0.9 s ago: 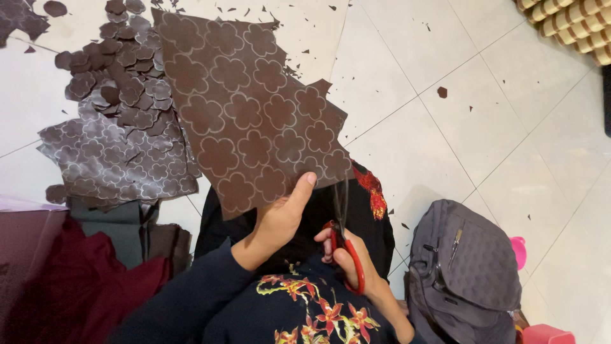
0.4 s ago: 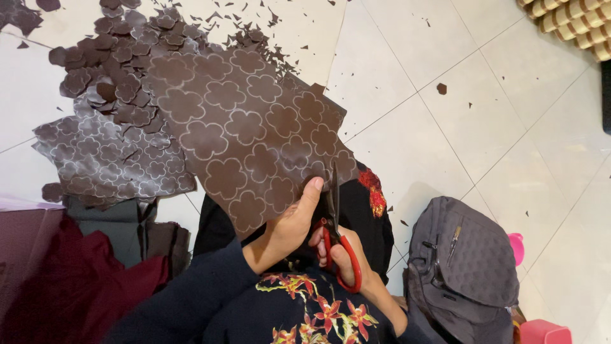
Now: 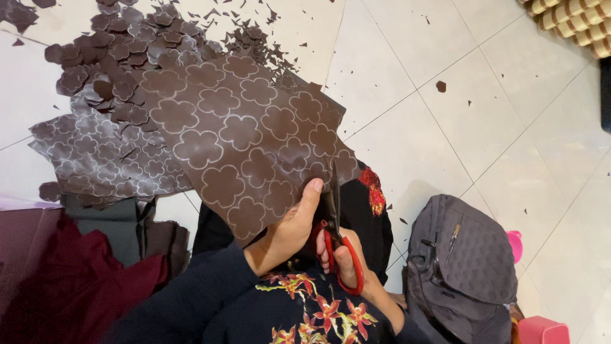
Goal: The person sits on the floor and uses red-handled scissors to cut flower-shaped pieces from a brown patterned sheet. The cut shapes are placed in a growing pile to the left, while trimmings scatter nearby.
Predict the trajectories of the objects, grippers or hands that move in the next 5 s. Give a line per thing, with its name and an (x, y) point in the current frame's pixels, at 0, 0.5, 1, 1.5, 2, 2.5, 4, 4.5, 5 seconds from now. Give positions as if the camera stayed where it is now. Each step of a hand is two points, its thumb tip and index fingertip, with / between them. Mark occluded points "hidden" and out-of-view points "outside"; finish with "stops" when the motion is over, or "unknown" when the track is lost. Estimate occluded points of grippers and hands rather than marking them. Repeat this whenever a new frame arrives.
red-handled scissors: (335, 232) (336, 234) (340, 233) (339, 232) (351, 240) (394, 195) (349, 239) (353, 242) (354, 244)
brown flower-patterned sheet: (248, 141) (248, 143) (246, 141) (246, 139) (259, 119) (321, 162) (314, 159) stops
left hand: (316, 187)/(327, 211) (316, 188)/(324, 189) (314, 188)/(324, 186) (315, 187)/(324, 182) (285, 173)/(285, 156) (304, 181)/(307, 160) (317, 189)/(321, 149) (319, 197)/(317, 138) (322, 198)/(312, 134)
right hand: (344, 252)/(323, 251) (344, 254)/(327, 254) (348, 254)/(332, 255) (350, 251)/(336, 258) (371, 248)/(342, 253) (359, 198)/(364, 182) (356, 265)/(340, 251) (365, 267)/(349, 259) (370, 264)/(355, 263)

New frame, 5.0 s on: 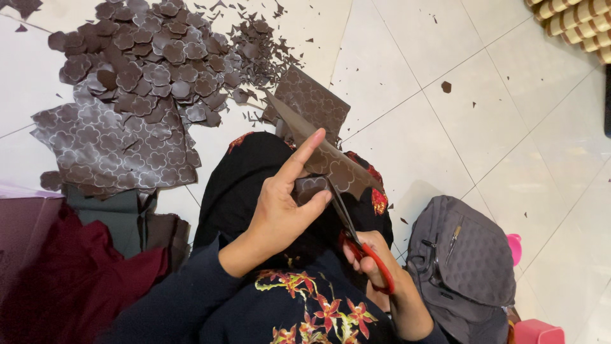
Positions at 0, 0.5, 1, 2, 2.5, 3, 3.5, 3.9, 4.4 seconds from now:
red-handled scissors: (356, 243) (356, 244) (353, 243) (352, 240) (352, 240) (366, 219) (368, 203) (349, 209) (335, 215)
brown flower-patterned sheet: (322, 155) (323, 156) (330, 160) (333, 158) (330, 149) (302, 116) stops
small brown flower cutout: hidden hidden hidden (312, 192) (312, 196) (312, 178) (333, 197) (315, 173) (309, 174)
left hand: (327, 196)/(319, 130) (324, 196)/(318, 128) (326, 201)/(319, 129) (326, 201)/(317, 124) (325, 204)/(315, 127) (315, 179)/(302, 127) (342, 203)/(341, 168) (322, 174)/(321, 161) (322, 174)/(316, 162)
right hand: (372, 263)/(356, 262) (374, 262)/(354, 263) (385, 270)/(346, 268) (381, 261)/(356, 267) (378, 259)/(356, 267) (367, 245)/(340, 220) (341, 216)/(341, 214) (343, 231)/(327, 206) (337, 237)/(315, 216)

